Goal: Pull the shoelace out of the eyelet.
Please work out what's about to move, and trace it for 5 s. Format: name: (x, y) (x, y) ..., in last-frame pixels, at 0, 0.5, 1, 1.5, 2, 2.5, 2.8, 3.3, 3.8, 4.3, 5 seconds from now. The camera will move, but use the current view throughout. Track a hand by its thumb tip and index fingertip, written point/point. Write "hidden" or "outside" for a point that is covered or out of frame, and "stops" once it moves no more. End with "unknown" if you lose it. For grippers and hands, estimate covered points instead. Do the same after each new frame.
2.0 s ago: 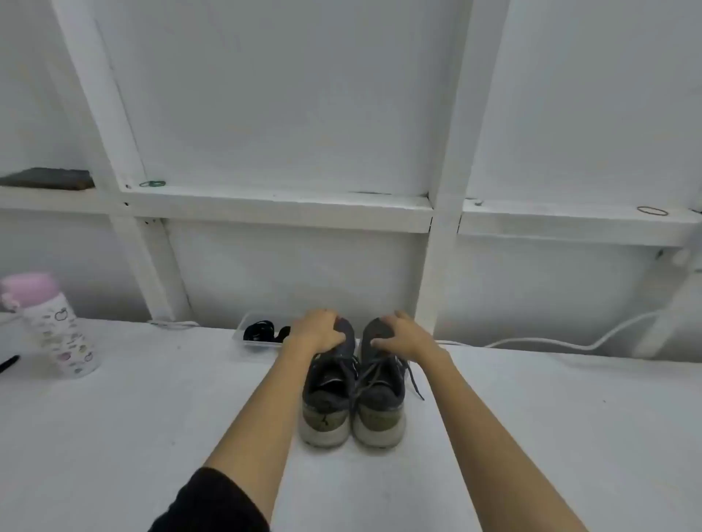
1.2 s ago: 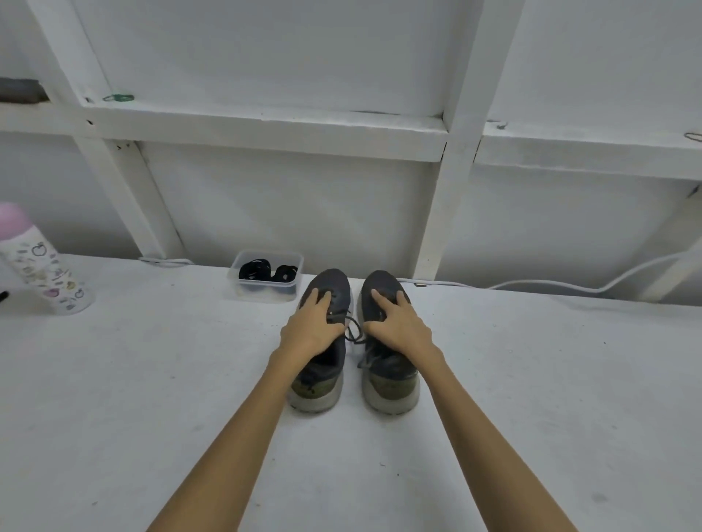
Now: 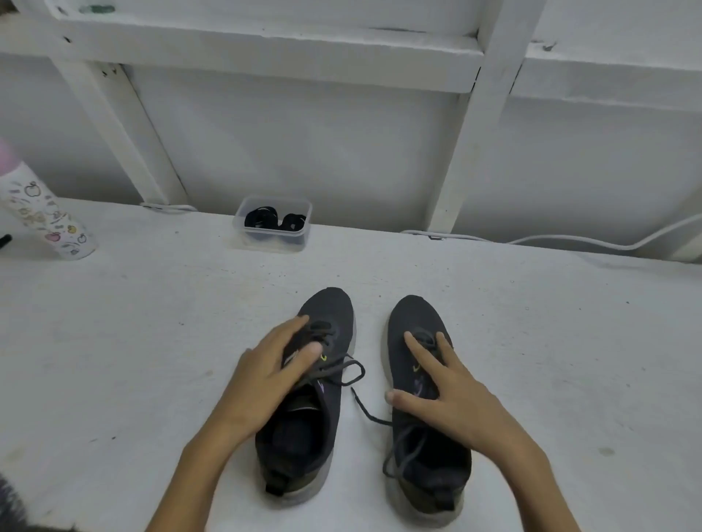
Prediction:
dark gray sneaker: (309, 395) (306, 390) (306, 390) (306, 390) (306, 390) (306, 387) (258, 343) (270, 341) stops
dark gray sneaker: (424, 408) (427, 397) (427, 397) (427, 397) (427, 397) (420, 398) (410, 387) stops
clear plastic box of black laces: (273, 223) (273, 223) (318, 232) (508, 270) (537, 276) stops
dark gray shoelace: (408, 428) (408, 428) (408, 428) (408, 428) (408, 428) (408, 428) (410, 367) (409, 362) (413, 361) (416, 352) (422, 348)
left hand: (322, 344)/(311, 313) (263, 352)/(260, 322) (263, 350)/(260, 320) (265, 352)/(262, 322) (271, 350)/(266, 320) (268, 400)/(295, 346) (220, 354)/(246, 311) (264, 338)/(271, 309) (385, 377)/(383, 382) (328, 318)/(331, 317) (404, 373)/(404, 355)
right hand: (384, 394)/(401, 326) (318, 256)/(322, 219) (335, 256)/(355, 243) (529, 298)/(549, 291) (546, 307)/(590, 267) (425, 424)/(434, 358) (411, 390)/(427, 342) (442, 373)/(436, 353) (439, 363)/(429, 360) (551, 349)/(557, 343) (490, 332)/(492, 329)

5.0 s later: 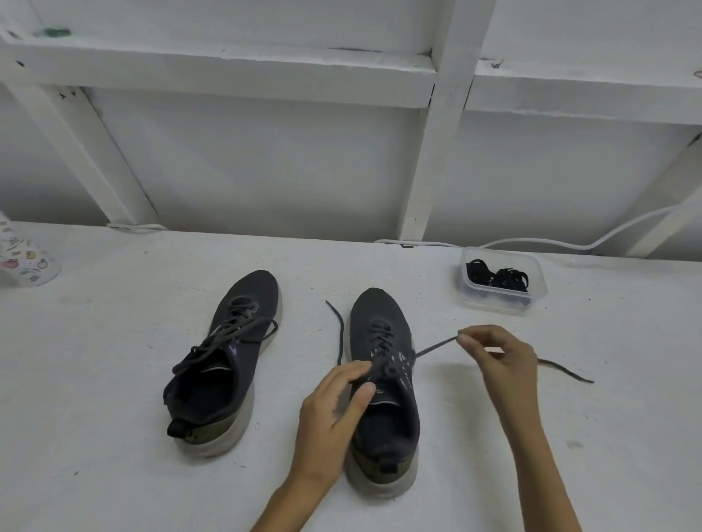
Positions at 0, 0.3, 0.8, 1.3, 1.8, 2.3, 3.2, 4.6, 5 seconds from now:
dark gray shoelace: (395, 356) (383, 360) (382, 356) (398, 354) (413, 353) (386, 363) (385, 357) stops
left hand: (374, 383)/(375, 365) (334, 345)/(332, 336) (375, 378)/(375, 359) (375, 368)/(379, 357) (363, 358)/(370, 359) (273, 311)/(286, 297) (379, 372)/(369, 338) (371, 377)/(368, 344) (373, 375)/(368, 344)
right hand: (458, 336)/(460, 334) (398, 377)/(411, 380) (390, 378)/(389, 371) (429, 358)/(415, 345) (512, 353)/(511, 359) (508, 376)/(492, 379) (399, 375)/(397, 381) (432, 330)/(436, 342) (431, 333)/(435, 340)

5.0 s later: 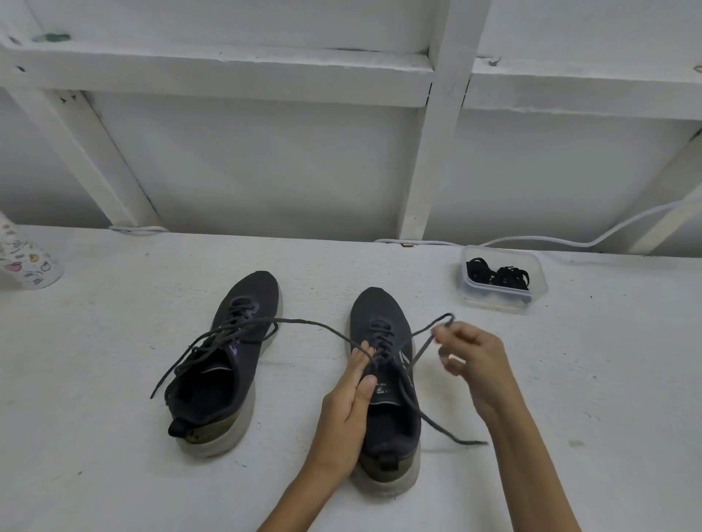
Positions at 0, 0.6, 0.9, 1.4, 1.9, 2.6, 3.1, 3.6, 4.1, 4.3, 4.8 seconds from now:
left hand: (372, 374)/(368, 343) (370, 376)/(367, 344) (371, 375)/(368, 343) (372, 375)/(367, 342) (361, 374)/(370, 362) (361, 346)/(358, 357) (349, 331)/(352, 344) (334, 324)/(338, 341) (332, 327)/(333, 342) (362, 356)/(359, 374) (362, 353)/(357, 370)
right hand: (431, 332)/(435, 339) (437, 328)/(435, 335) (425, 341)/(427, 347) (411, 356)/(413, 368) (401, 364)/(398, 357) (388, 372)/(390, 340) (386, 369)/(390, 338) stops

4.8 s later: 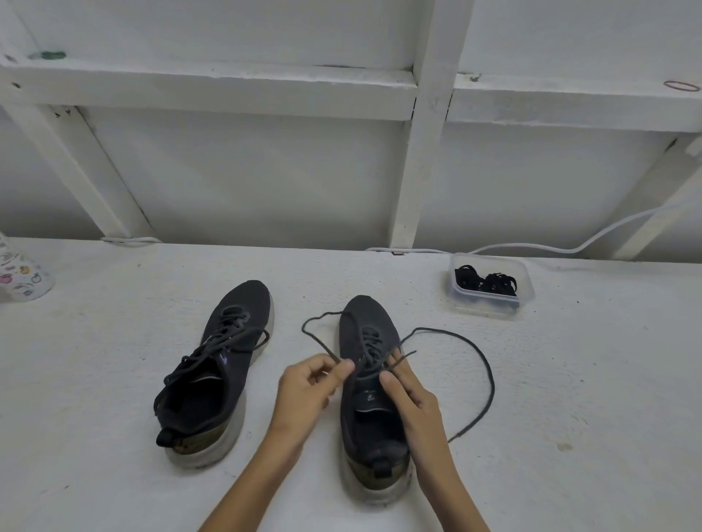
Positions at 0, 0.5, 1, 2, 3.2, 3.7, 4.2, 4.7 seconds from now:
dark gray shoelace: (371, 353) (370, 354) (373, 349) (375, 343) (381, 348) (384, 349) stops
left hand: (351, 360)/(347, 377) (357, 369)/(360, 380) (329, 356)/(347, 364) (369, 383)/(361, 349) (366, 383)/(358, 350) (365, 384)/(359, 350) (365, 383)/(359, 351) (356, 376)/(366, 357)
right hand: (376, 373)/(379, 344) (376, 375)/(379, 345) (387, 370)/(380, 369) (396, 343)/(395, 353) (383, 369)/(385, 372) (384, 366)/(392, 377) (384, 361)/(393, 376) (400, 355)/(396, 377)

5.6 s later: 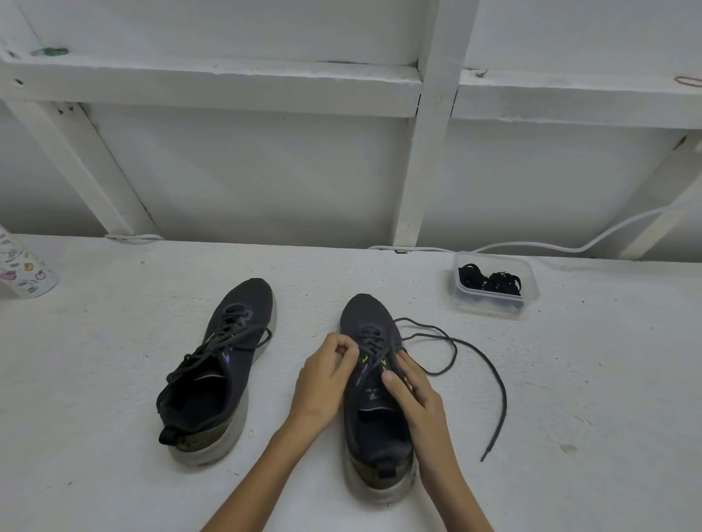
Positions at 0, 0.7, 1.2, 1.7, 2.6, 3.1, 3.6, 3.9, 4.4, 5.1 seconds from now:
left hand: (357, 345)/(356, 351) (365, 350)/(364, 363) (366, 346)/(360, 364) (365, 358)/(362, 367) (297, 312)/(303, 321) (285, 305)/(289, 315) (384, 372)/(366, 345) (377, 377)/(364, 341) stops
right hand: (382, 374)/(384, 344) (382, 373)/(383, 347) (382, 370)/(374, 355) (379, 371)/(375, 362) (383, 373)/(382, 348) (383, 372)/(386, 350) (380, 358)/(379, 357) (385, 334)/(391, 343) (382, 356)/(386, 366) (388, 344)/(390, 352)

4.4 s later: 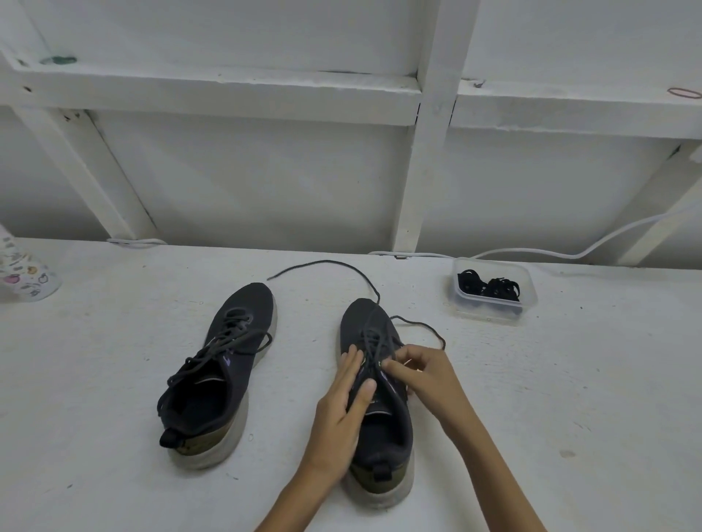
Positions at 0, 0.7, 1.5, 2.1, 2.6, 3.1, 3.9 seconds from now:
dark gray shoelace: (374, 343) (374, 343) (377, 343) (380, 346) (388, 347) (390, 347) (396, 344)
right hand: (382, 361)/(385, 371) (388, 349)/(389, 357) (381, 358)/(385, 362) (386, 358)/(390, 368) (389, 360)/(385, 356) (384, 365)/(384, 357) (408, 335)/(411, 339)

